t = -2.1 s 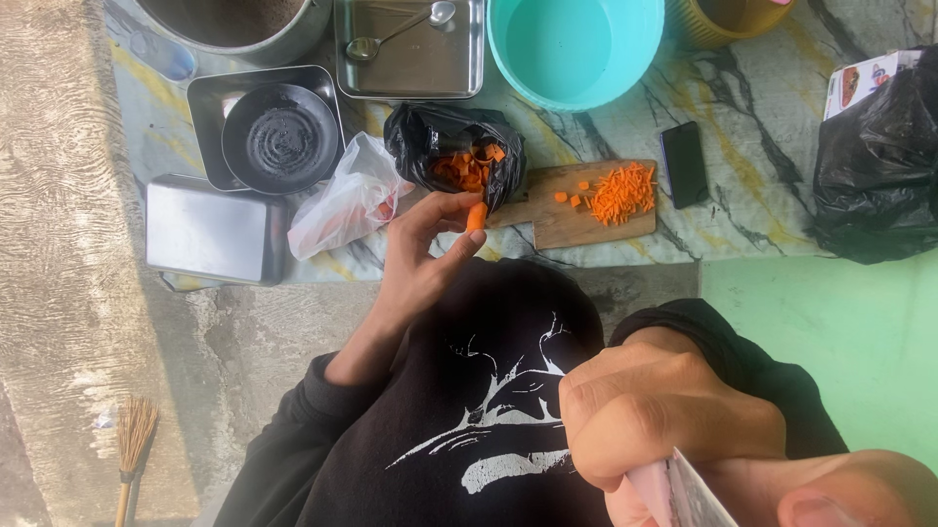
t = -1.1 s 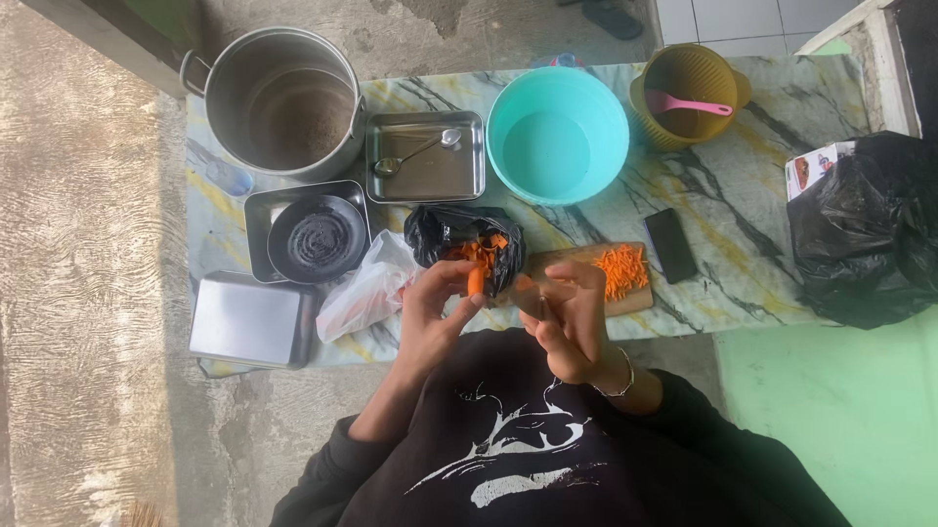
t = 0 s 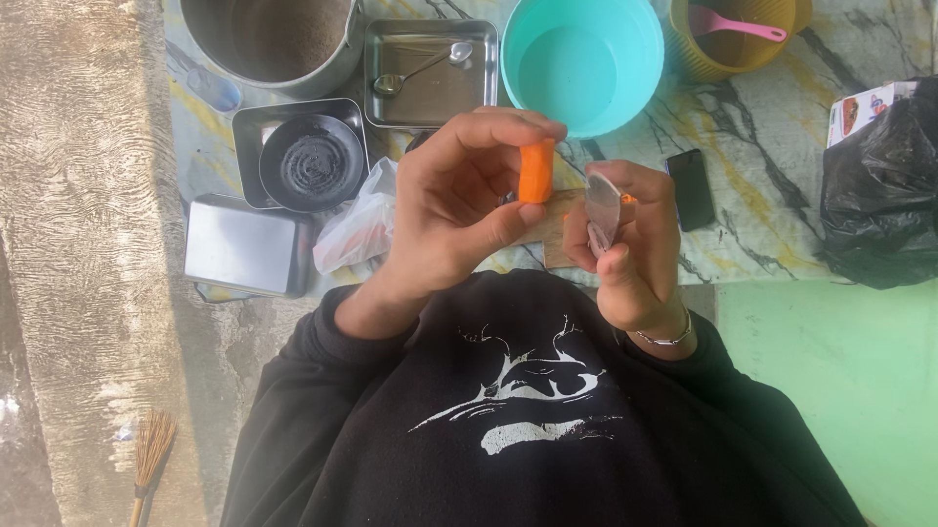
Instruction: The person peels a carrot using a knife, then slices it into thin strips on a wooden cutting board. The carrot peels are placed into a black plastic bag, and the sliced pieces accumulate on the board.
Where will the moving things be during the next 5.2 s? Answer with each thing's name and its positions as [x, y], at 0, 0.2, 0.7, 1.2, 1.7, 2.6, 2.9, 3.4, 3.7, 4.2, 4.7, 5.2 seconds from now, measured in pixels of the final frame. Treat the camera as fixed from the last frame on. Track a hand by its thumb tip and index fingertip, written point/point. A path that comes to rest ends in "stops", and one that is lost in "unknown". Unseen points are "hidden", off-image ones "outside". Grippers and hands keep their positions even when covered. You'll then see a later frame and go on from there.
short orange carrot piece: [536, 171] [527, 182] [542, 183] [530, 188] [503, 200] [538, 176] [545, 172] [561, 169] [565, 173] [559, 191] [550, 199] [551, 203]
steel kitchen knife: [601, 212] [589, 214] [567, 240] [534, 239] [516, 235] [543, 225] [561, 221] [557, 238] [554, 241] [547, 259] [539, 267] [528, 262]
left hand: [537, 215]/[531, 152] [547, 220]/[550, 147] [544, 229]/[526, 164] [507, 197]/[523, 176] [498, 199]/[505, 200] [532, 211]/[530, 149] [548, 203]/[542, 139] [549, 204]/[545, 129] [556, 213]/[554, 135] [560, 236]/[552, 153] [556, 250]/[551, 159] [550, 255]/[544, 175]
right hand: [614, 257]/[597, 169] [603, 259]/[592, 170] [591, 269]/[595, 180] [567, 264]/[575, 178] [539, 263]/[528, 207] [573, 254]/[566, 177] [586, 254]/[575, 171] [586, 266]/[582, 180] [586, 261]/[594, 170] [579, 275]/[586, 186] [568, 279]/[576, 158] [567, 270]/[572, 158]

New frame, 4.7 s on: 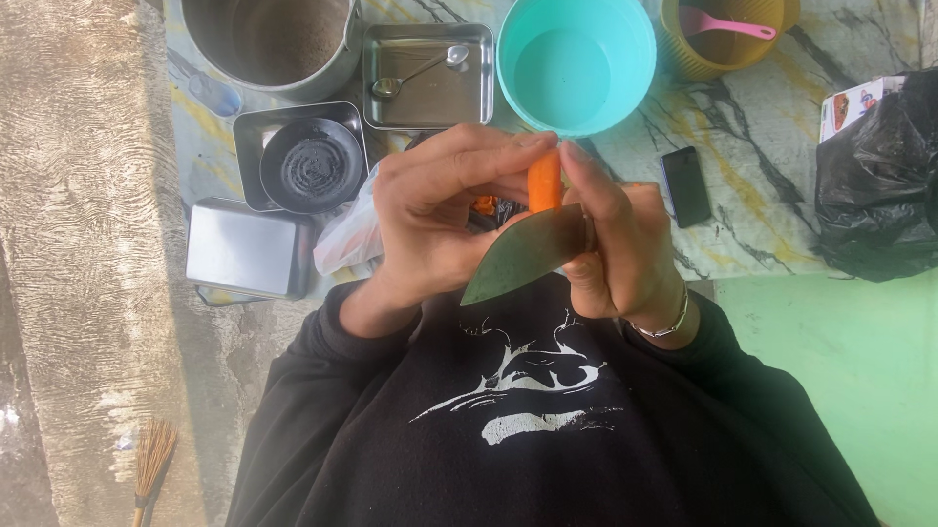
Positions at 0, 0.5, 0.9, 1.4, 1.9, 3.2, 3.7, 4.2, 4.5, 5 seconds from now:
short orange carrot piece: [544, 181] [546, 187] [508, 179] [474, 172] [476, 177] [536, 165] [543, 181] [524, 209] [485, 168] [447, 155]
steel kitchen knife: [535, 249] [524, 245] [508, 202] [484, 146] [499, 161] [520, 221] [512, 234] [523, 178] [523, 158] [516, 155]
left hand: [551, 232]/[544, 142] [546, 238]/[538, 159] [530, 225]/[540, 165] [479, 188]/[462, 136] [483, 193]/[469, 144] [500, 234]/[527, 140] [526, 217]/[543, 149] [526, 217]/[519, 155] [490, 184]/[476, 137] [462, 179]/[443, 138]
right hand: [563, 260]/[569, 143] [562, 251]/[565, 143] [543, 222]/[559, 149] [525, 193]/[553, 150] [535, 203]/[549, 129] [560, 244]/[572, 127] [551, 250]/[566, 153] [564, 206]/[569, 137] [566, 211]/[591, 142] [543, 208]/[568, 144]

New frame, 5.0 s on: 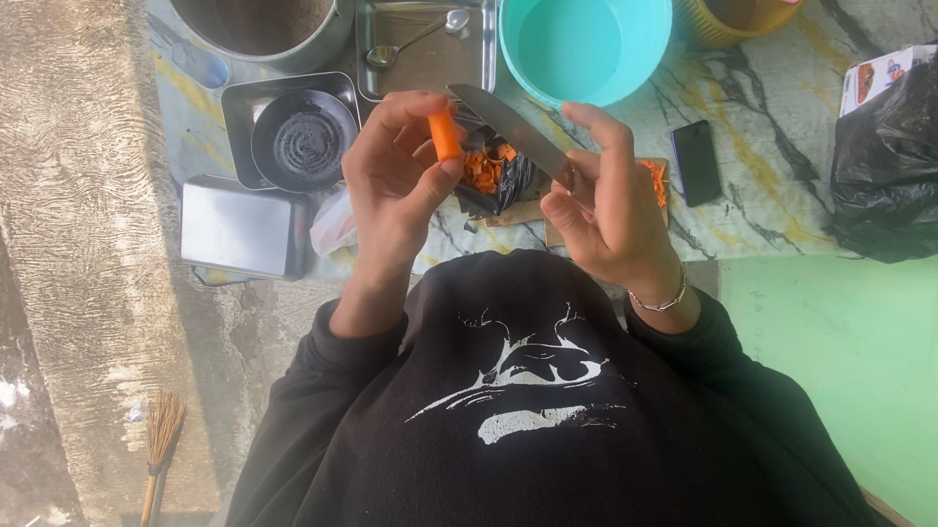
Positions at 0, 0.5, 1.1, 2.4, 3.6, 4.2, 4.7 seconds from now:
short orange carrot piece: [444, 133] [435, 137] [449, 146] [508, 201] [502, 205] [503, 213] [507, 211]
steel kitchen knife: [519, 133] [482, 130] [488, 143] [499, 270] [476, 275] [473, 280] [478, 268]
left hand: [461, 159]/[440, 114] [451, 160]/[422, 118] [460, 162]/[433, 115] [508, 238]/[503, 172] [497, 238]/[497, 173] [496, 242]/[502, 180] [497, 237]/[504, 179]
right hand: [547, 192]/[576, 121] [524, 183]/[546, 155] [527, 191]/[543, 128] [549, 280]/[541, 207] [526, 271]/[519, 216] [511, 279]/[522, 174] [525, 272]/[532, 176]

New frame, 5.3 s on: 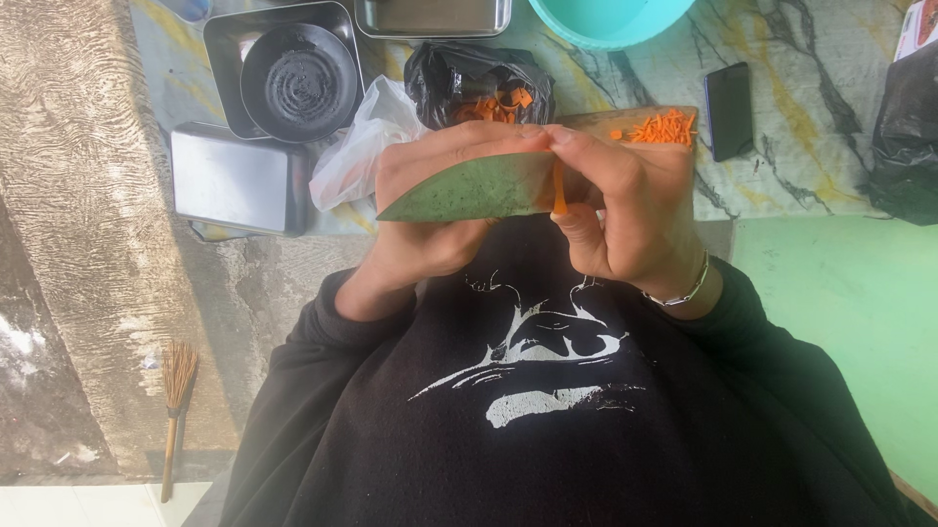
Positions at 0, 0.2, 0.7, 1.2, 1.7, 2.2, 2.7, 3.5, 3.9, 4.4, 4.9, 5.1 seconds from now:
short orange carrot piece: [503, 159] [495, 154] [476, 143] [483, 148] [481, 144] [496, 165] [496, 171] [500, 177] [503, 178] [501, 177] [500, 169] [502, 166]
steel kitchen knife: [488, 187] [496, 166] [494, 117] [492, 121] [496, 115] [483, 231] [483, 231] [483, 240] [483, 244] [476, 237] [464, 222] [463, 217]
left hand: [520, 177]/[539, 129] [520, 193]/[522, 147] [484, 168]/[464, 110] [489, 170]/[471, 115] [492, 173]/[471, 112] [493, 201]/[485, 129] [493, 206]/[484, 138] [499, 209]/[481, 137] [499, 207]/[483, 140] [495, 208]/[482, 146] [490, 224]/[485, 142] [462, 239]/[485, 142]
right hand: [548, 206]/[561, 139] [556, 191]/[563, 123] [547, 173]/[581, 120] [545, 173]/[562, 98] [551, 173]/[579, 81] [543, 248]/[520, 146] [543, 250]/[516, 150] [541, 253]/[524, 150] [542, 254]/[527, 138] [532, 249]/[522, 143] [519, 235]/[516, 143] [520, 231]/[520, 141]

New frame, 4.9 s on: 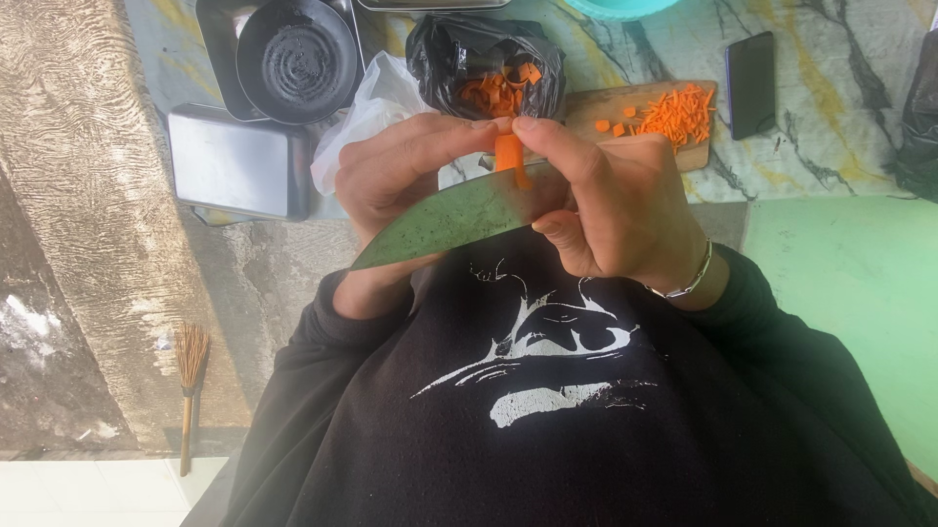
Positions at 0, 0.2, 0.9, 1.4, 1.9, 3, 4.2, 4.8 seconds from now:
short orange carrot piece: [509, 155] [511, 152] [518, 142] [507, 139] [498, 137] [491, 121] [501, 165] [513, 168]
steel kitchen knife: [471, 212] [469, 207] [464, 190] [463, 159] [496, 90] [489, 78] [483, 233] [487, 230]
left hand: [498, 215]/[492, 126] [468, 232]/[492, 126] [492, 160]/[493, 116] [512, 181]/[498, 122] [497, 163]/[468, 97] [496, 147]/[467, 91] [491, 202]/[476, 120] [510, 205]/[496, 136]
right hand: [529, 226]/[526, 125] [530, 221]/[530, 124] [525, 212]/[540, 126] [527, 190]/[547, 119] [559, 147]/[586, 75] [544, 138]/[562, 70] [546, 243]/[515, 127] [544, 239]/[518, 127]

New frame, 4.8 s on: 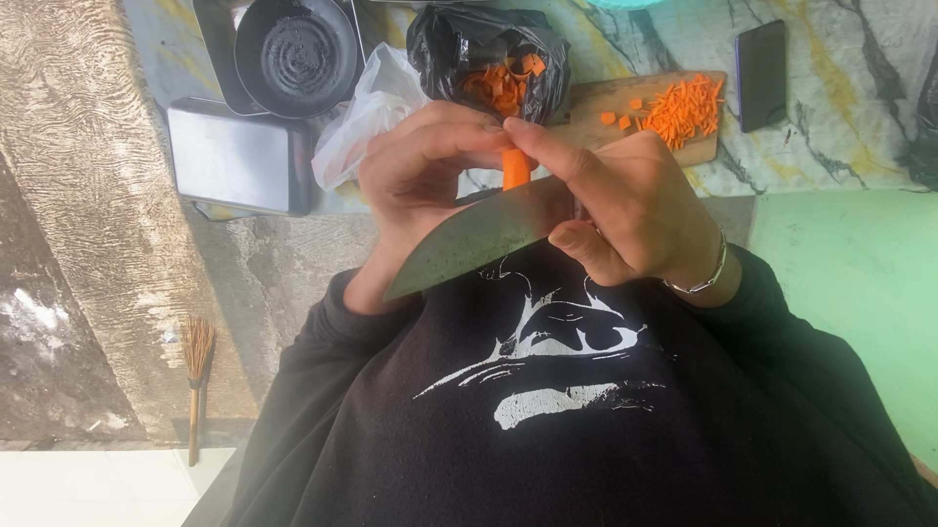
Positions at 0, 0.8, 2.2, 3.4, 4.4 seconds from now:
short orange carrot piece: [516, 167] [512, 160] [487, 169] [411, 117] [410, 115]
steel kitchen knife: [490, 231] [470, 223] [475, 140] [464, 107] [458, 106]
left hand: [513, 205]/[498, 133] [499, 190]/[489, 133] [496, 177]/[461, 103] [421, 123]/[374, 83] [418, 119]/[378, 82]
right hand: [547, 241]/[521, 124] [525, 230]/[526, 123] [533, 171]/[553, 96] [512, 152]/[548, 113] [515, 155]/[534, 109]

